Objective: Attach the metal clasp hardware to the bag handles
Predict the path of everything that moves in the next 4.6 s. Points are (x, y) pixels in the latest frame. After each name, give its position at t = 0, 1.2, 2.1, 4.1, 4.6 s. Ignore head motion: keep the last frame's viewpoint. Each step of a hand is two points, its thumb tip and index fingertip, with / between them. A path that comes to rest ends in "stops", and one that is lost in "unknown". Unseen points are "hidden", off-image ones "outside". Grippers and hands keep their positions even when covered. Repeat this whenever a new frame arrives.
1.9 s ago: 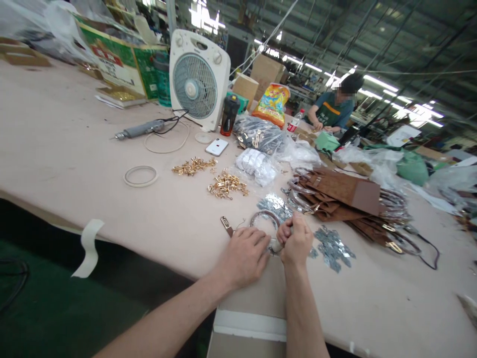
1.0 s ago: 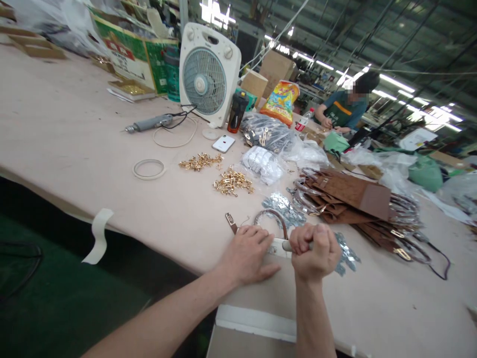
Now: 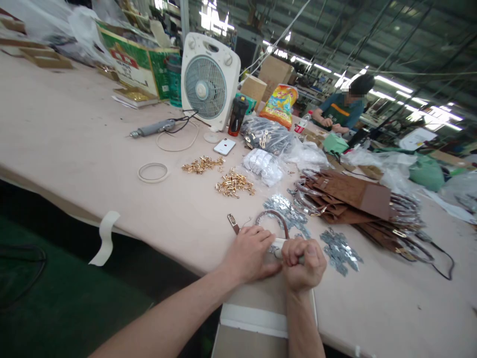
beige bag panel with brown handle: (258, 305) (259, 305) (260, 305) (263, 279) (264, 310)
grey wrapped pressing tool: (285, 255) (276, 242) (282, 250) hidden (291, 263)
left hand: (281, 266)/(279, 240) (280, 268)/(274, 244) (279, 266)/(275, 245) (248, 255)/(258, 239) (246, 246)/(254, 236)
right hand: (309, 244)/(300, 258) (288, 213)/(283, 230) (290, 237)/(286, 255) (269, 255)/(267, 267) (324, 245)/(305, 253)

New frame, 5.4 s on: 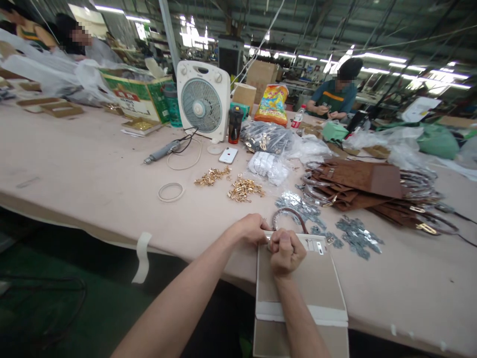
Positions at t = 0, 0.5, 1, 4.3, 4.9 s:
beige bag panel with brown handle: (300, 298) (297, 301) (297, 299) (288, 276) (294, 276)
grey wrapped pressing tool: (275, 246) (274, 233) (271, 237) hidden (455, 288)
strip of white tape: (142, 258) (142, 258) (142, 258) (200, 250) (289, 279)
left hand: (264, 243)/(273, 241) (263, 244)/(273, 239) (261, 243)/(271, 242) (192, 257)/(192, 267) (293, 284)/(288, 299)
right hand: (286, 233)/(276, 244) (288, 208)/(281, 220) (283, 214)/(276, 227) (270, 281)/(274, 267) (308, 296)/(299, 276)

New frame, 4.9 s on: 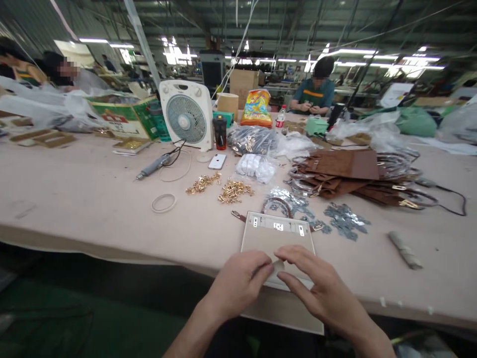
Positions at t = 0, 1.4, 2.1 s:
left hand: (272, 266)/(269, 280) (277, 272)/(280, 283) (287, 267)/(288, 279)
right hand: (284, 274)/(275, 258) (284, 273)/(279, 275) (293, 270)/(289, 271)

